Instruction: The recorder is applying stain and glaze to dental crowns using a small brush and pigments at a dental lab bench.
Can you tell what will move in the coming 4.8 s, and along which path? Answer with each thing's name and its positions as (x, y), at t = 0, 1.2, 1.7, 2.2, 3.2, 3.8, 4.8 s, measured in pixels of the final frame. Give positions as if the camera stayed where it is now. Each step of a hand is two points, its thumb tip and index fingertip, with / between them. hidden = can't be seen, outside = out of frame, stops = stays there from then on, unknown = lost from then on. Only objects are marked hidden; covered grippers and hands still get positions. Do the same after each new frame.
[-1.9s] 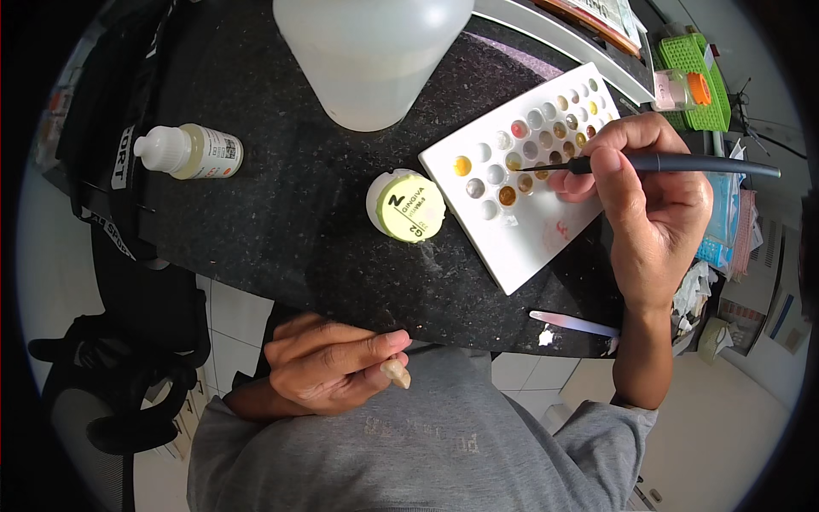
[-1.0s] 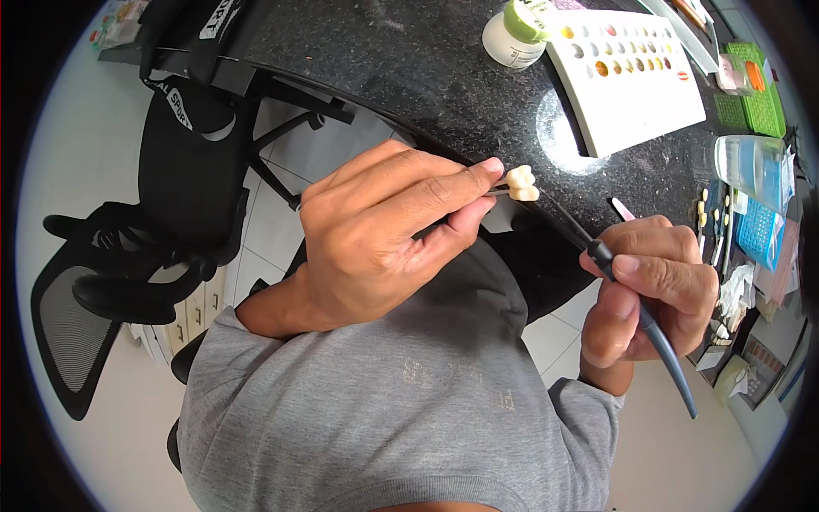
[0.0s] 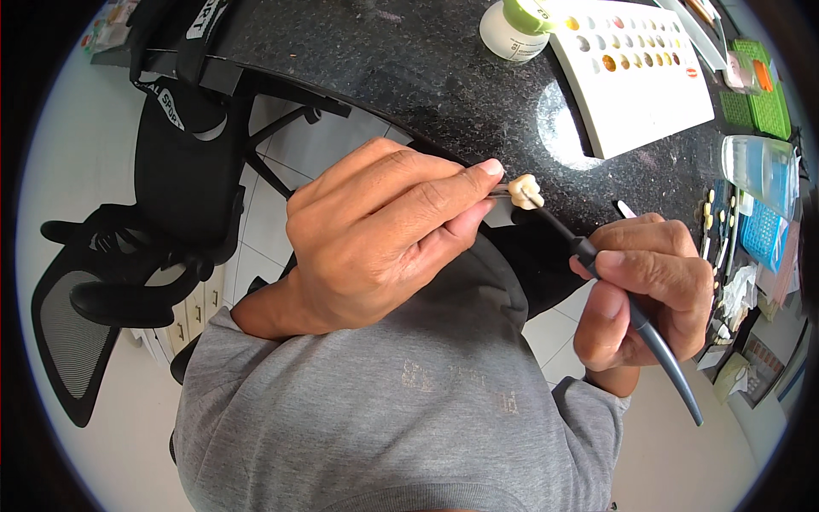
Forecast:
dark blue fine-tipped brush: (619, 293) (626, 294) (637, 299) (699, 306) (709, 99) (767, 280) (619, 295)
ivory dental crown: (526, 192) (520, 194) (519, 191) (502, 200) (506, 226) (530, 204) (527, 197)
metal tweezers: (463, 209) (461, 208) (461, 203) (458, 210) (474, 218) (483, 207) (472, 203)
left hand: (459, 192)/(486, 167) (458, 195)/(483, 167) (470, 189)/(491, 163) (465, 200)/(488, 168) (462, 214)/(490, 176) (467, 196)/(495, 164) (457, 193)/(484, 165)
right hand: (595, 279)/(617, 257) (603, 276)/(622, 254) (615, 271)/(632, 254) (667, 280)/(686, 237) (644, 69)/(639, 70) (747, 268)/(734, 194) (594, 276)/(616, 244)

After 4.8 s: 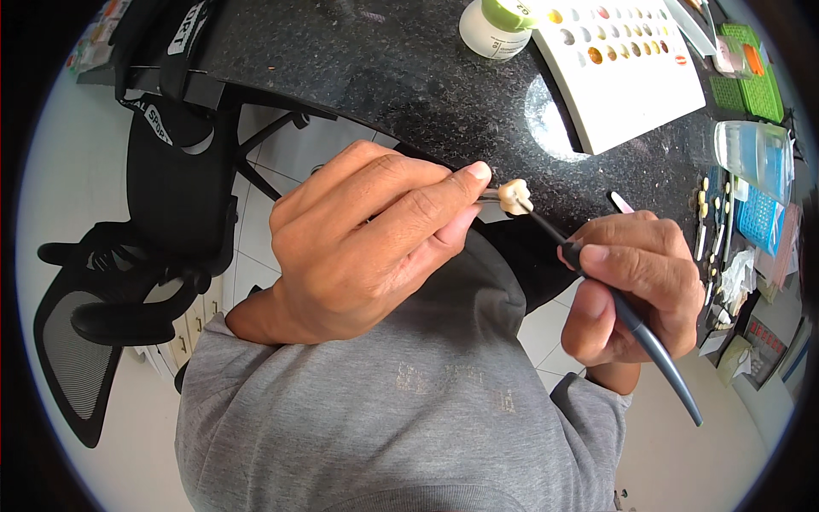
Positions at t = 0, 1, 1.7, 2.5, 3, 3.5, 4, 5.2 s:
dark blue fine-tipped brush: (612, 296) (619, 292) (706, 85) (739, 102) (624, 304) (631, 305) (757, 144) (647, 290)
ivory dental crown: (516, 197) (514, 197) (498, 226) (504, 221) (512, 197) (519, 188) (475, 226) (514, 186)
left hand: (445, 197)/(471, 169) (444, 196)/(470, 167) (446, 212)/(473, 183) (452, 208)/(478, 170) (440, 195)/(464, 169) (441, 191)/(470, 165) (445, 217)/(465, 183) (452, 187)/(476, 160)
right hand: (585, 278)/(608, 244) (588, 274)/(609, 245) (651, 63)/(648, 61) (722, 96)/(700, 59) (608, 301)/(631, 267) (609, 305)/(631, 273) (730, 103)/(727, 103) (645, 292)/(660, 255)

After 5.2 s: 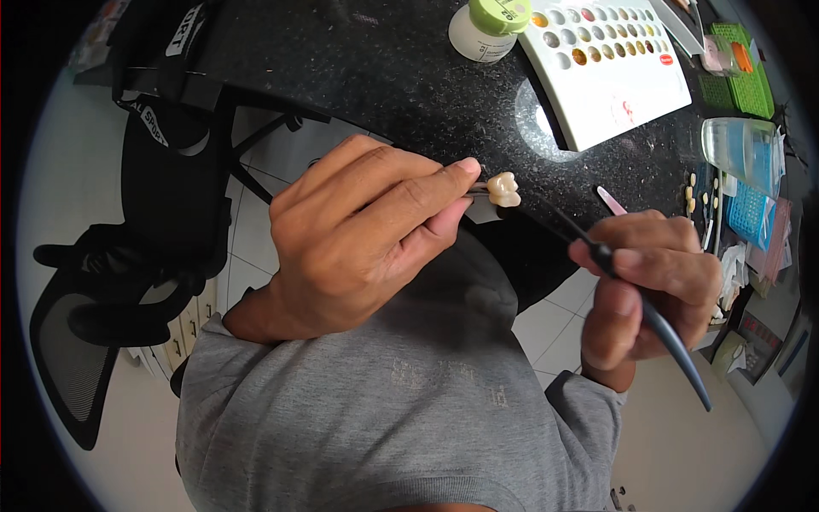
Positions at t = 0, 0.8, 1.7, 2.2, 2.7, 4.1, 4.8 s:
dark blue fine-tipped brush: (632, 289) (606, 285) (606, 294) (604, 288) (602, 290) (602, 300) (602, 303)
right hand: (629, 291)/(645, 255) (577, 256)/(600, 237) (580, 270)/(601, 250) (574, 266)/(601, 240) (572, 269)/(595, 245) (574, 282)/(597, 256) (580, 281)/(592, 264)

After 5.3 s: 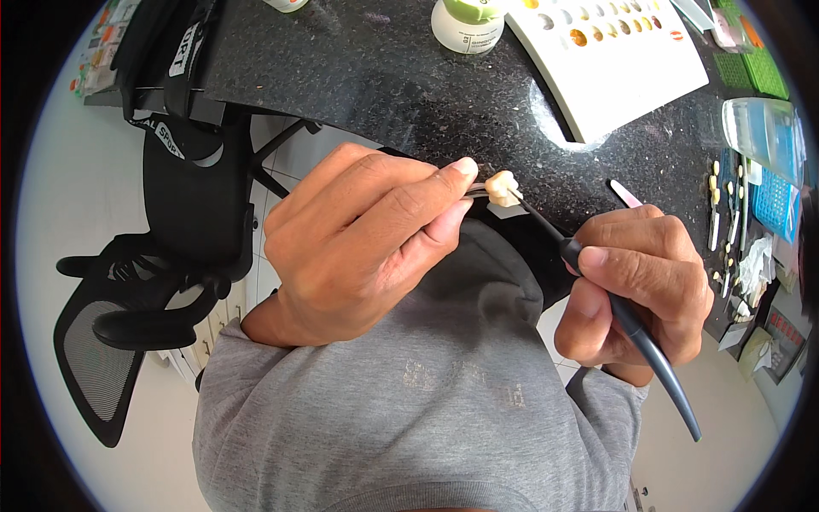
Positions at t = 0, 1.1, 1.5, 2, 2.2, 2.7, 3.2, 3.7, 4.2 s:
left hand: (432, 195)/(457, 166) (447, 189)/(465, 165) (448, 189)/(466, 165) (435, 193)/(457, 166) (428, 193)/(455, 165) (432, 193)/(455, 168) (448, 187)/(465, 166) (448, 190)/(466, 166) (436, 191)/(451, 170)
right hand: (585, 272)/(601, 249) (573, 271)/(590, 248) (576, 272)/(596, 244) (594, 273)/(603, 251) (594, 276)/(603, 257) (589, 276)/(608, 254) (578, 265)/(598, 243) (574, 290)/(602, 249) (592, 291)/(606, 271)

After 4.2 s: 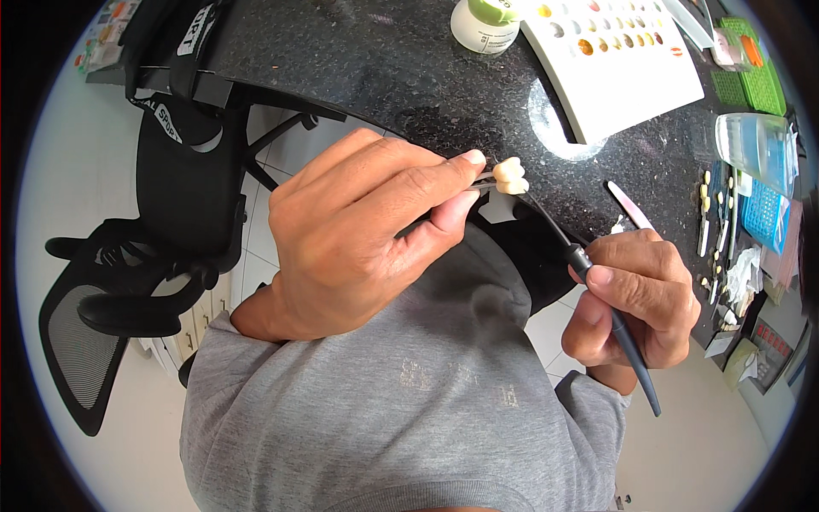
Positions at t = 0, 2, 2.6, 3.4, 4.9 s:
dark blue fine-tipped brush: (601, 296) (599, 278) (604, 296) (680, 326) (656, 286)
ivory dental crown: (511, 177) (510, 181) (507, 179) (427, 166) (538, 192)
metal tweezers: (445, 204) (452, 198) (445, 203) hidden (459, 217)
left hand: (440, 186)/(459, 165) (448, 184)/(466, 159) (457, 183)/(473, 162) (411, 181)/(423, 159) (491, 201)/(500, 183)
right hand: (591, 286)/(606, 266) (581, 269)/(601, 249) (589, 282)/(608, 268) (659, 314)/(686, 305) (637, 268)/(654, 244)

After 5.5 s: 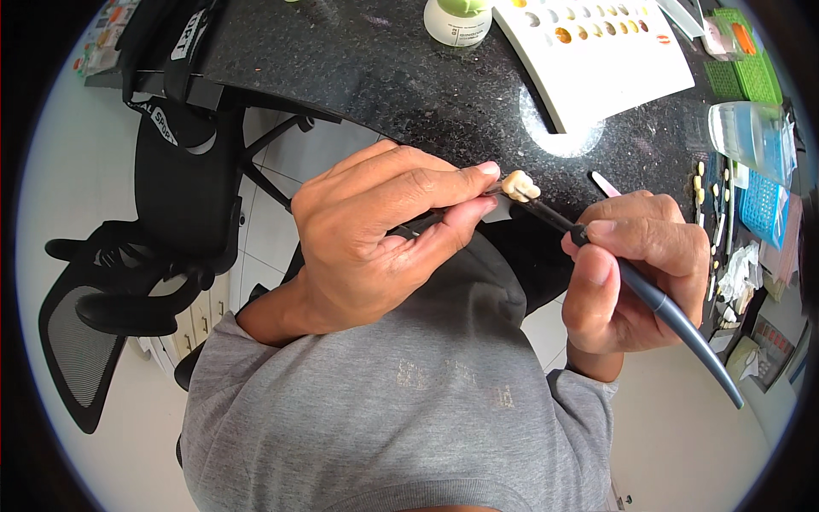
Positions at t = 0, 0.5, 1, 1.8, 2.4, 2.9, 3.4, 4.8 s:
dark blue fine-tipped brush: (627, 271) (631, 279) (624, 287) (638, 285) (702, 290) (627, 273) (623, 290) (693, 61)
ivory dental crown: (521, 187) (520, 187) (517, 187) (516, 181) (501, 190) (521, 189) (519, 190) (471, 231)
metal tweezers: (439, 215) (438, 215) (435, 219) (433, 220) (435, 216) (436, 220) (436, 221) (404, 234)
left hand: (481, 194)/(488, 174) (480, 196)/(488, 176) (478, 197)/(485, 177) (469, 197)/(479, 177) (462, 203)/(469, 185) (483, 201)/(489, 176) (479, 202)/(489, 174) (454, 228)/(457, 196)
right hand: (579, 242)/(614, 229) (589, 245)/(621, 229) (581, 249)/(616, 233) (604, 254)/(634, 240) (676, 270)/(702, 244) (578, 246)/(616, 228) (577, 253)/(610, 236) (630, 43)/(630, 40)

